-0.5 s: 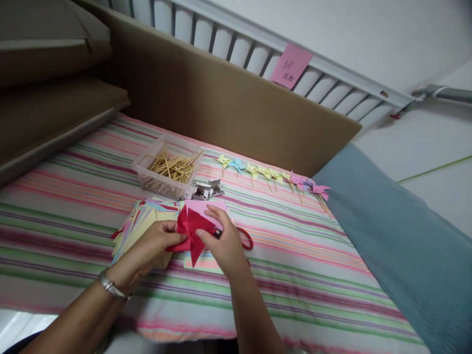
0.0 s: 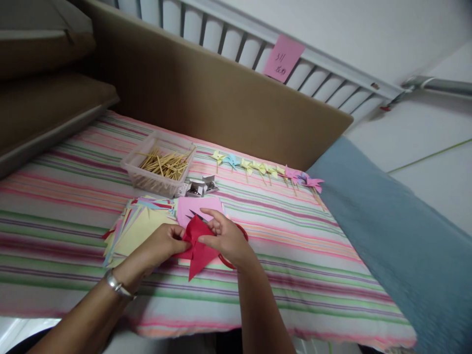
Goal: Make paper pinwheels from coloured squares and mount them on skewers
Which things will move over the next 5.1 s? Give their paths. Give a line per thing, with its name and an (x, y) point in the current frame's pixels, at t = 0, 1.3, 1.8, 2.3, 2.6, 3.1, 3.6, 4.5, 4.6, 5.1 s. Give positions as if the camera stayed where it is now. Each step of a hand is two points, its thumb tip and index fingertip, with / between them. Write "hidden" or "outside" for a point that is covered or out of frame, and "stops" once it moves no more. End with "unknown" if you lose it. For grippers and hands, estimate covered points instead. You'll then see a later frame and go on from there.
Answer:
red paper pinwheel: (197, 244) (185, 225) (163, 215) (172, 222) (175, 224) (176, 225) (184, 241) (184, 225) (183, 226) (161, 217)
left hand: (194, 246)/(190, 247) (185, 221)/(188, 219) (162, 212)/(162, 213) (176, 222)/(175, 222) (180, 224)/(177, 224) (182, 226)/(180, 226) (187, 242)/(185, 244) (187, 225)/(191, 220) (186, 225)/(191, 219) (164, 214)/(164, 214)
right hand: (199, 240)/(198, 212) (192, 218)/(199, 204) (180, 233)/(169, 230) (178, 229)/(177, 231) (183, 228)/(181, 232) (183, 228)/(182, 232) (190, 239)/(185, 218) (189, 222)/(195, 208) (188, 223)/(194, 209) (186, 228)/(184, 208)

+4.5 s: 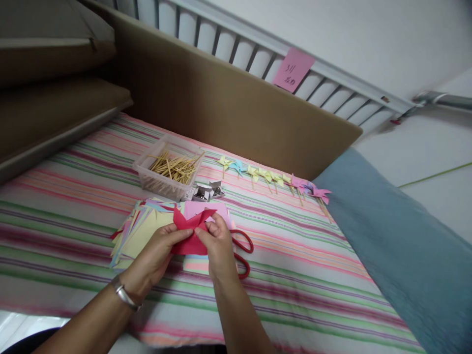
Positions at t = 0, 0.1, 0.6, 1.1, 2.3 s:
red paper pinwheel: (192, 230) (192, 231) (171, 220) (168, 219) (180, 229)
left hand: (196, 230)/(199, 225) (195, 230)/(199, 225) (174, 217)/(174, 217) (171, 216)/(170, 215) (187, 232)/(188, 228)
right hand: (197, 227)/(203, 213) (196, 228)/(202, 214) (194, 233)/(193, 213) (188, 242)/(178, 236) (191, 234)/(188, 237)

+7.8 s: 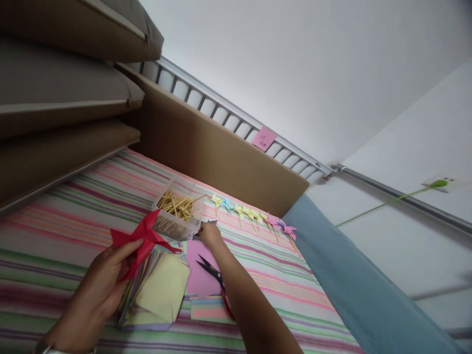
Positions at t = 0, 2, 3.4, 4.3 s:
red paper pinwheel: (142, 241) (160, 251) (194, 260) (191, 259)
small metal thumbtack: hidden (204, 283) (211, 272) hidden
left hand: (144, 245)/(144, 241) (161, 259)/(165, 254) (197, 259)/(194, 258) (198, 258)/(192, 254)
right hand: (198, 234)/(199, 231) (211, 280)/(207, 283) (214, 276)/(210, 276) (211, 284)/(203, 283)

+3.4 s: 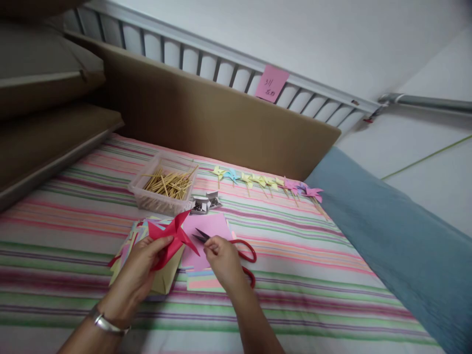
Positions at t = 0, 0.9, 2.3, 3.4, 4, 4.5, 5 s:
red paper pinwheel: (174, 237) (169, 237) (189, 245) (190, 248) (194, 251) (193, 252) (185, 244)
small metal thumbtack: (204, 246) hidden (193, 246) (195, 249) (198, 252) (197, 252) (187, 243)
left hand: (177, 236)/(175, 235) (175, 235)/(173, 231) (198, 243)/(195, 239) (198, 246)/(197, 242) (200, 251)/(200, 245) (200, 251)/(200, 246) (191, 243)/(192, 237)
right hand: (209, 249)/(204, 250) (207, 257)/(199, 257) (199, 248)/(195, 248) (200, 250)/(199, 252) (201, 250)/(203, 252) (200, 250)/(202, 253) (201, 245)/(200, 237)

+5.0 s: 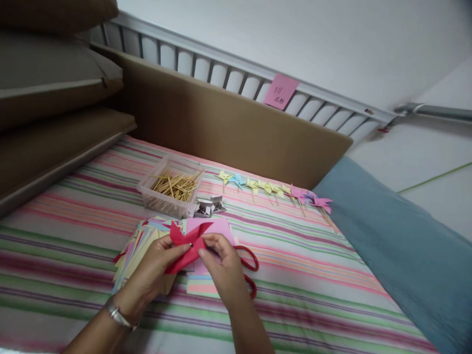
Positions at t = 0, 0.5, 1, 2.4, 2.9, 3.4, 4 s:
red paper pinwheel: (189, 245) (190, 247) (190, 251) (133, 224) (97, 211) (105, 216) hidden
wooden skewer: hidden hidden hidden hidden hidden (185, 160) outside
left hand: (194, 244)/(196, 239) (192, 245)/(194, 240) (196, 249)/(197, 243) (137, 223)/(140, 220) (102, 210)/(106, 208) (107, 215)/(114, 213) unknown
right hand: (204, 248)/(203, 240) (206, 243)/(199, 246) (200, 248)/(197, 251) (188, 188)/(186, 191) (166, 182)/(171, 179) (178, 159)/(181, 160) unknown

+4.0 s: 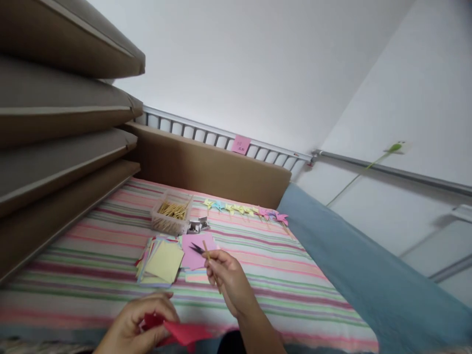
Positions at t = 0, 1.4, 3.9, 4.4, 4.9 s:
red paper pinwheel: (179, 332) outside hidden (193, 324) (185, 328)
wooden skewer: (210, 264) outside hidden outside outside
left hand: (174, 325)/(174, 331) outside unknown
right hand: (207, 259)/(203, 255) outside unknown

